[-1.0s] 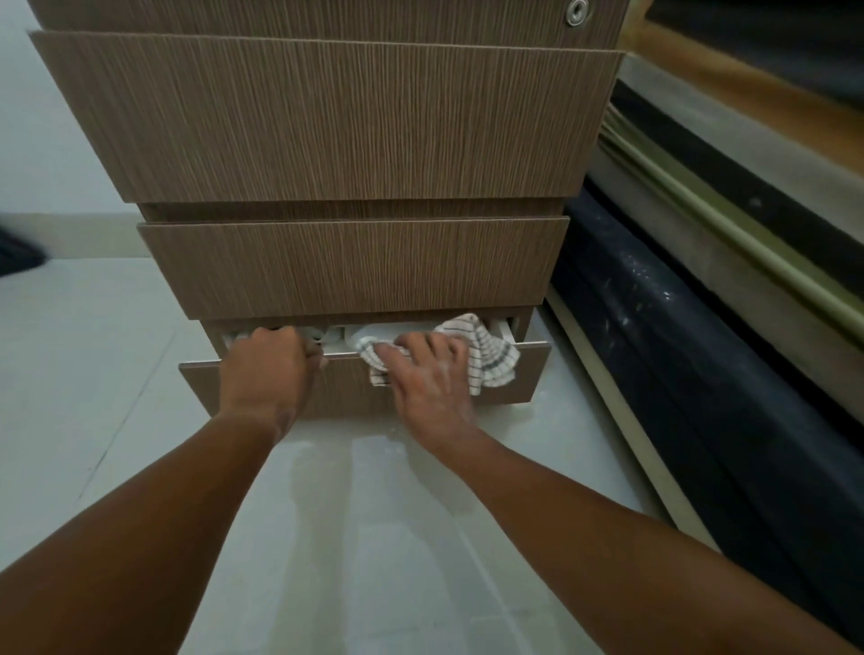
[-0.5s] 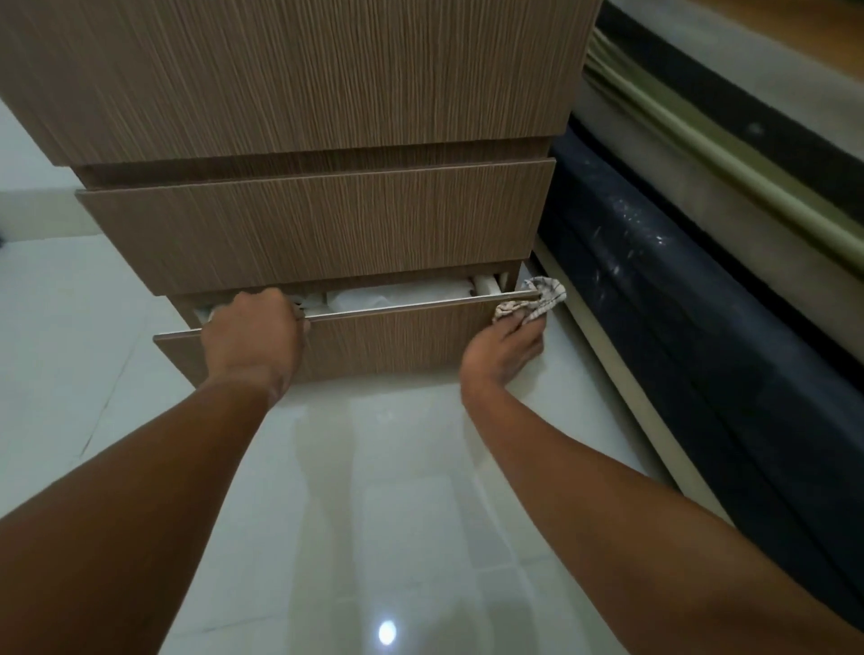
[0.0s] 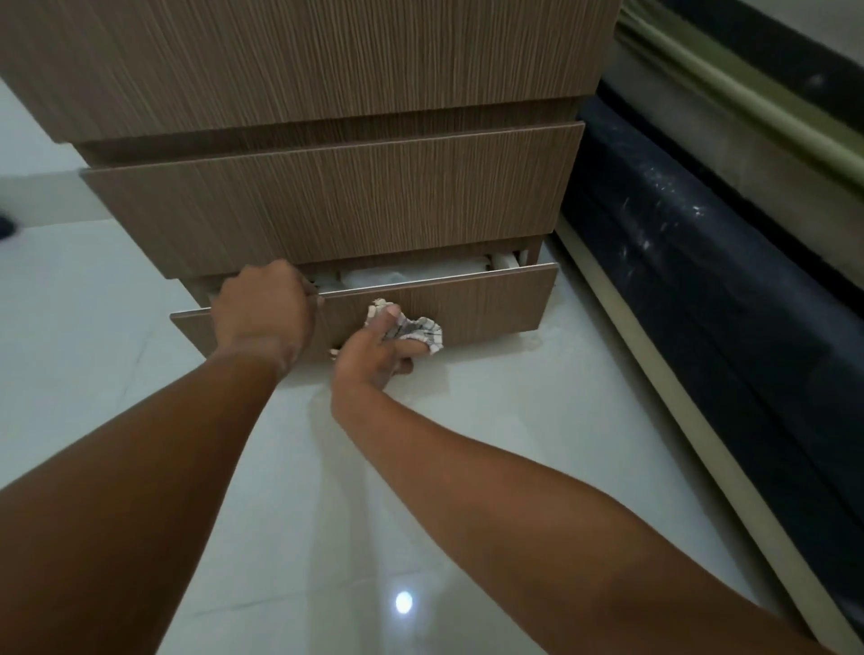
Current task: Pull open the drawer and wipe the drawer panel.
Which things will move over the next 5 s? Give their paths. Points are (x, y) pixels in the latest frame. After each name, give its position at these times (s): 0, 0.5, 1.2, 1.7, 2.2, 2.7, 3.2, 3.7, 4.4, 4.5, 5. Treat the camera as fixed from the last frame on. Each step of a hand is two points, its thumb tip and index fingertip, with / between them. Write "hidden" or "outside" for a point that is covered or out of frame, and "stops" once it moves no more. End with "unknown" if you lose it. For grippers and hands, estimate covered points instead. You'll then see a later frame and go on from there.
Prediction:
white checkered cloth: (402, 328) (574, 286) (330, 295) (246, 297) (298, 299) (308, 277) (308, 291) (309, 315) (455, 289) (431, 288) outside
brown wood-grain drawer: (371, 319) (373, 322) (360, 321) (353, 315) (357, 303) (352, 308) (350, 319) (361, 328) (361, 306) (358, 305) (339, 272)
left hand: (316, 288)/(308, 291) (317, 284)/(306, 293) (174, 290)/(198, 323) (112, 274)/(167, 284) (204, 298)/(213, 303) (244, 310)/(249, 289) (220, 313)/(240, 297) (219, 325)/(238, 304) (351, 320)/(333, 265) (338, 324)/(329, 290) outside
right hand: (396, 309)/(417, 341) (566, 282)/(586, 285) (293, 319)/(271, 308) (227, 371)/(191, 324) (311, 343)/(267, 332) (338, 301)/(289, 300) (321, 309)/(296, 307) (347, 350)/(311, 345) (465, 294)/(485, 285) (455, 283)/(463, 276) outside

